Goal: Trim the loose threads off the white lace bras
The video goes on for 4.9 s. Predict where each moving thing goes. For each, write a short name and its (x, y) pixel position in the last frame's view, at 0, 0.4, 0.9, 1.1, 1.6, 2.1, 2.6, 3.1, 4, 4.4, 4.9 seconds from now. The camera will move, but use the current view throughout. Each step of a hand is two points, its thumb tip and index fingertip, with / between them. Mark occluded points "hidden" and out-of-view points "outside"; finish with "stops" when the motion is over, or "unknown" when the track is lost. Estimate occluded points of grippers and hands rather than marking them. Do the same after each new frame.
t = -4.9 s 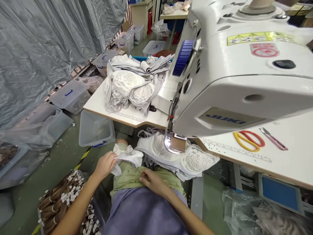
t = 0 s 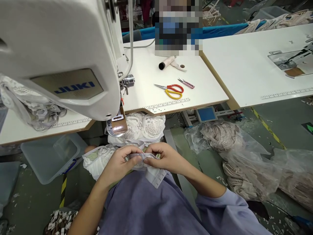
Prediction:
red and yellow scissors: (171, 90) (171, 90) (171, 90) (167, 89) (170, 94) (167, 157) (155, 162) (157, 163) (156, 163) (156, 160) (155, 159)
white lace bra: (128, 164) (129, 162) (124, 158) (124, 157) (120, 156) (121, 155) (120, 155) (119, 154) stops
left hand: (142, 155)/(143, 155) (140, 153)/(142, 153) (132, 147)/(133, 150) (131, 148)/(131, 149) (131, 149)/(132, 150) (131, 147)/(131, 149) (131, 149)/(133, 147) (131, 149)/(130, 149) stops
right hand: (143, 160)/(149, 162) (144, 158)/(142, 152) (172, 104)/(168, 108) (170, 93)/(168, 90) (172, 96)/(175, 93) (169, 160)/(163, 143) (158, 170)/(152, 151) (157, 171)/(152, 151) (155, 171)/(150, 150) (155, 170)/(149, 148) (152, 168)/(148, 148)

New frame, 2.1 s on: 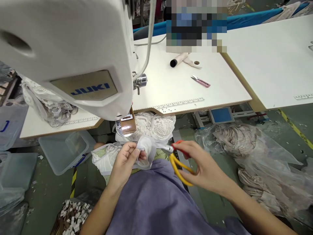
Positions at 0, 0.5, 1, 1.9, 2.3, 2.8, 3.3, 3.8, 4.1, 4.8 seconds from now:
red and yellow scissors: (178, 160) (165, 165) (166, 166) (164, 165) (164, 163) (163, 162) (163, 159) (162, 160) (161, 163) (177, 101)
left hand: (140, 148)/(140, 149) (140, 150)/(141, 147) (139, 149)/(139, 149) (138, 150)/(139, 149) (138, 151)/(139, 149) (139, 151)/(139, 148) (142, 150)/(142, 148) (142, 151)/(141, 150) (144, 152)/(143, 152) (128, 148)/(129, 152)
right hand: (179, 164)/(173, 145) (167, 173)/(161, 152) (166, 174)/(162, 153) (164, 173)/(160, 152) (164, 172)/(158, 150) (161, 170)/(157, 149) (156, 162)/(155, 147) (157, 162)/(155, 149) (156, 163)/(154, 150) (177, 106)/(178, 98)

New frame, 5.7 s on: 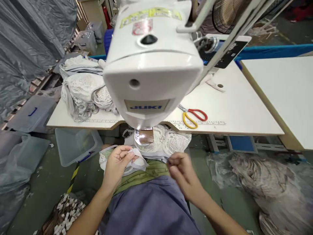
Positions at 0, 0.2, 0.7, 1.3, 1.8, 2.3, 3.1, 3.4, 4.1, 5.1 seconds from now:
pink thread snips: (169, 163) (146, 163) (144, 158) (177, 156) (146, 162) (171, 154) (221, 105) (231, 100) stops
white lace bra: (123, 160) (126, 160) (126, 160) (125, 161) (123, 161) (122, 160) (122, 169) (132, 171) (156, 166) (144, 157)
left hand: (134, 152)/(131, 149) (136, 152)/(132, 151) (139, 154)/(136, 152) (139, 159)/(136, 158) (141, 163)/(140, 159) (137, 159)/(135, 157) (186, 206)/(193, 219) (218, 197)/(234, 212) (153, 147)/(154, 158) (140, 140)/(143, 136)
right hand: (171, 163)/(171, 160) (146, 165)/(144, 170) (144, 161)/(144, 165) (165, 156)/(164, 163) (145, 160)/(147, 164) (164, 156)/(168, 158) (213, 110)/(216, 108) (199, 191)/(175, 182) (163, 140)/(167, 149) (148, 116)/(153, 122)

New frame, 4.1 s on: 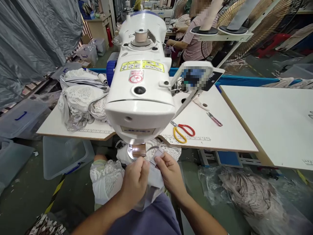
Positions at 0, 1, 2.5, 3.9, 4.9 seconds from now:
white lace bra: (147, 181) (136, 170) (138, 164) (136, 182) (136, 182)
left hand: (145, 162)/(145, 173) (133, 154)/(136, 149) (135, 153)/(137, 152) (138, 181)/(137, 186) (135, 188)/(131, 194)
right hand: (154, 155)/(158, 164) (142, 131)/(146, 137) (144, 133)/(146, 138) (148, 186)/(143, 183) (148, 198)/(149, 175)

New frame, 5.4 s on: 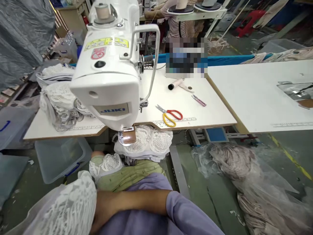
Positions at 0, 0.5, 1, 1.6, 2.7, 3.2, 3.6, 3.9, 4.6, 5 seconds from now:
white lace bra: (66, 209) (138, 164) (134, 147) (147, 145) stops
white lace bra: (105, 165) (105, 165) (105, 165) (94, 168) (98, 174) (119, 173) (113, 178) (96, 181) (85, 180) (89, 179)
right hand: (72, 230)/(74, 207) (181, 153)/(176, 145) (157, 142)/(154, 136) (140, 160)/(141, 159) unknown

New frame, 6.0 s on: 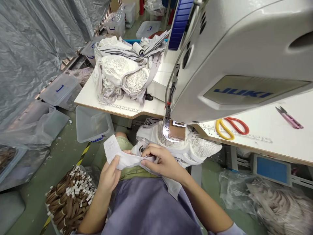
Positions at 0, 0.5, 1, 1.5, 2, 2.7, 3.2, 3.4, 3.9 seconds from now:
white lace bra: (134, 158) (133, 163) (134, 162) (138, 157) (143, 162) (145, 162) (144, 160) (136, 161) (137, 161)
left hand: (119, 154)/(127, 152) (119, 154)/(127, 153) (120, 153)/(128, 153) (130, 172)/(136, 171) (144, 182)/(152, 188) (148, 184)/(153, 191) (139, 179)/(143, 173) (128, 152)/(129, 151) (128, 150)/(129, 150)
right hand: (142, 161)/(142, 160) (142, 165)/(144, 163) (142, 166)/(144, 164) (150, 157)/(146, 161) (150, 156)/(153, 161) (149, 157)/(153, 161) (149, 158)/(153, 161) (146, 166)/(147, 165) (147, 166)/(148, 164)

